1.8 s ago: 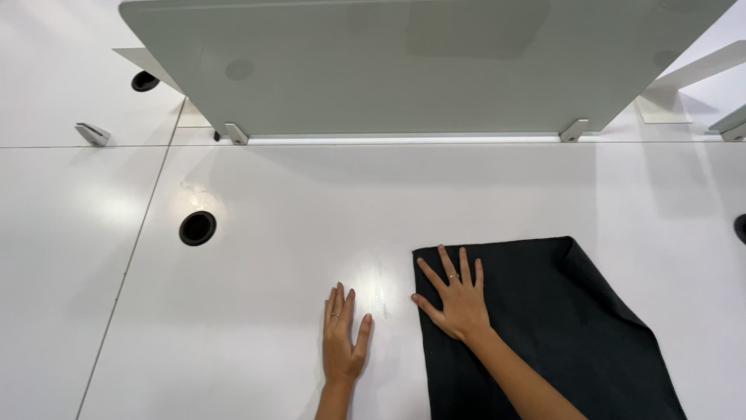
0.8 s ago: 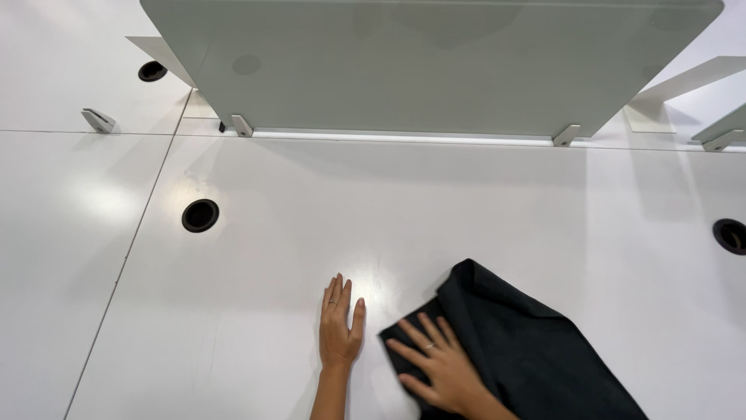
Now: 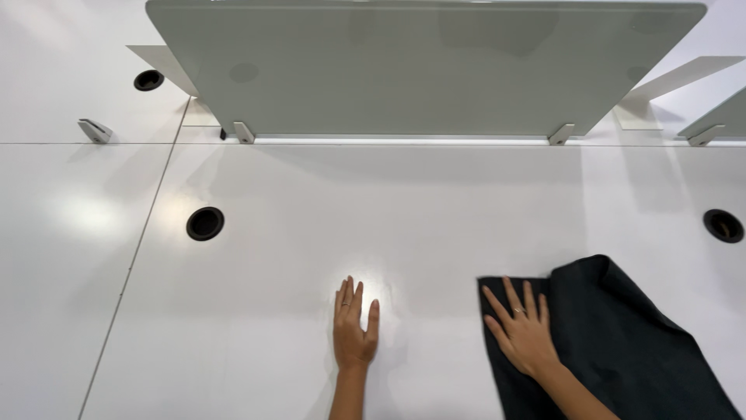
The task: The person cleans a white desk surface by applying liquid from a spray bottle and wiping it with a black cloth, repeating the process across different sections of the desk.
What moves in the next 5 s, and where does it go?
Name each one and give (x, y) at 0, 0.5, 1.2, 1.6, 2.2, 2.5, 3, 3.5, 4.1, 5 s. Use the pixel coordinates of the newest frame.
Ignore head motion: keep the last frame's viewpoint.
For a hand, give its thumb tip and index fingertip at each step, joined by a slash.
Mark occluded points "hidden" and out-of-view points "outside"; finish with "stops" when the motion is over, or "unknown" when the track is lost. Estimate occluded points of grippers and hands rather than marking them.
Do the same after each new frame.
black cleaning cloth: (600, 350) (495, 355) (617, 396) (740, 419) (563, 385) (525, 404) outside outside outside (659, 277)
left hand: (374, 301)/(361, 284) (372, 300)/(358, 280) (370, 300)/(361, 283) (379, 323)/(362, 303) (380, 344)/(360, 324) (379, 345)/(363, 324) (468, 351)/(441, 328) (530, 352)/(503, 329) (562, 290)/(541, 266) (553, 215)/(532, 197)
right hand: (487, 320)/(487, 288) (368, 349)/(365, 312) (502, 390)/(496, 353) (644, 358)/(662, 334) (443, 352)/(449, 318) outside/(393, 401) outside/(577, 390) (645, 404)/(639, 363) (620, 361)/(618, 325) (551, 222)/(552, 194)

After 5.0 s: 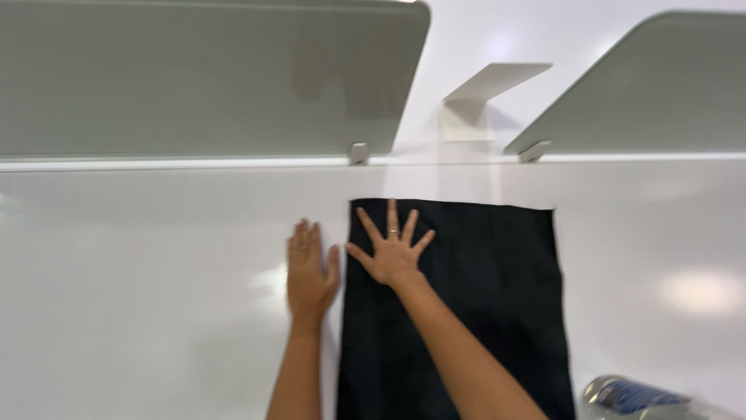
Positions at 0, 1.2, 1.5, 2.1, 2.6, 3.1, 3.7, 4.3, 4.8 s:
black cleaning cloth: (455, 315) (446, 357) (450, 337) (445, 298) (459, 277) (497, 301) (499, 404) (483, 403) (404, 340)
left hand: (335, 247)/(315, 224) (334, 238)/(314, 217) (335, 239)/(316, 216) (347, 248)/(315, 218) (349, 247)/(317, 218) (351, 246)/(317, 219) (341, 253)/(317, 222) (468, 382)/(449, 343) (373, 294)/(356, 264)
right hand: (347, 250)/(362, 212) (316, 374)/(319, 326) (324, 347)/(324, 308) (328, 245)/(342, 204) (384, 208)/(403, 169) (447, 224)/(470, 189) (419, 394)/(424, 343) (468, 407)/(492, 342) (389, 348)/(414, 270)

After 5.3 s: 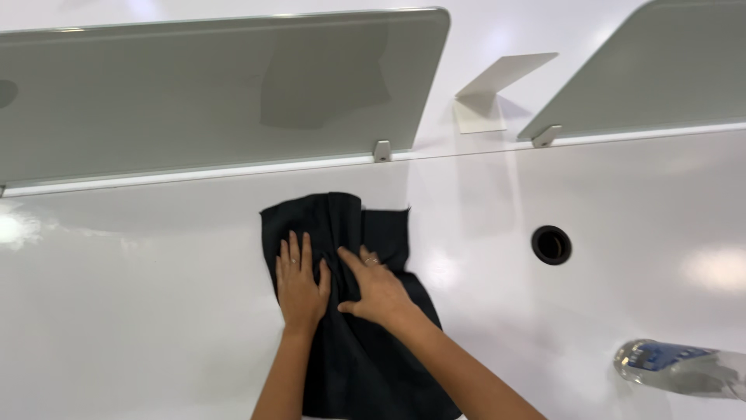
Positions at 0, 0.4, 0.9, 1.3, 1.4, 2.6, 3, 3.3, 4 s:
black cleaning cloth: (352, 303) (307, 261) (146, 295) (155, 298) (188, 303) (386, 306) (388, 307) (398, 316) (475, 304)
left hand: (323, 261)/(304, 235) (254, 218)/(234, 195) (85, 310)/(42, 311) (142, 325)/(99, 321) (186, 326)/(143, 317) (442, 349)/(391, 310) (437, 355)/(389, 325) (483, 351)/(451, 324) outside
right hand: (340, 314)/(344, 245) (411, 317)/(413, 234) (430, 316)/(417, 235) (436, 316)/(422, 235) (438, 315)/(426, 236) (541, 382)/(542, 324) (555, 397)/(547, 349) (603, 406)/(599, 379) outside

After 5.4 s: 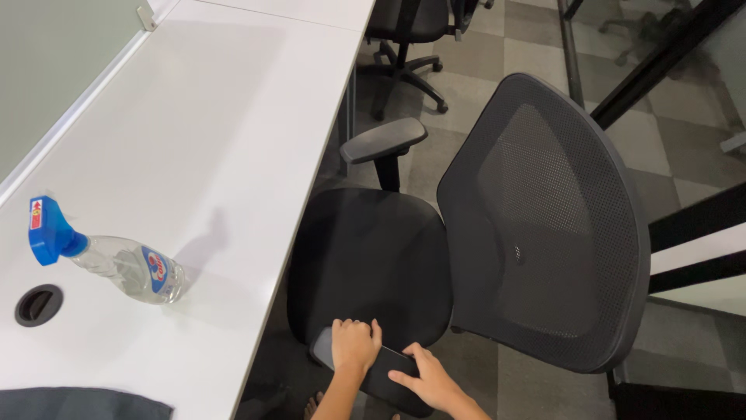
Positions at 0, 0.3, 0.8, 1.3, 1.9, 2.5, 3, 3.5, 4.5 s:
black mesh-back office chair: (449, 257) (460, 267) (457, 287) (443, 291) (464, 298) (476, 318) (492, 318) (495, 322) (450, 265)
left hand: (375, 320)/(365, 337) (386, 332)/(380, 348) (378, 364)/(369, 365) (348, 379)/(327, 364) (354, 361)/(319, 371) (344, 375)/(305, 393) (344, 368)/(302, 383) (342, 352)/(299, 370) outside
right hand: (390, 373)/(403, 357) (403, 411)/(416, 357) outside/(397, 359) (470, 324)/(462, 274) (597, 291)/(640, 238) (625, 321)/(667, 260) (647, 343)/(680, 279) (641, 357)/(686, 294) (572, 313)/(619, 282)

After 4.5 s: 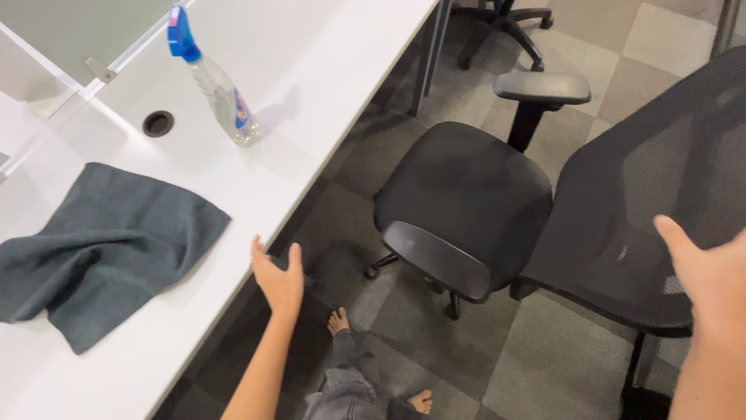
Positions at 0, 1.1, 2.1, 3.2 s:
clear spray bottle with blue trigger: (216, 87) (216, 87) (257, 57) (286, 32)
left hand: (296, 245)/(256, 235) (256, 216)/(204, 199) (254, 203)/(202, 200) (250, 203)/(208, 205)
right hand: (648, 225)/(724, 202) (264, 90)/(304, 26) (254, 67)/(256, 46) (288, 50)/(287, 47)

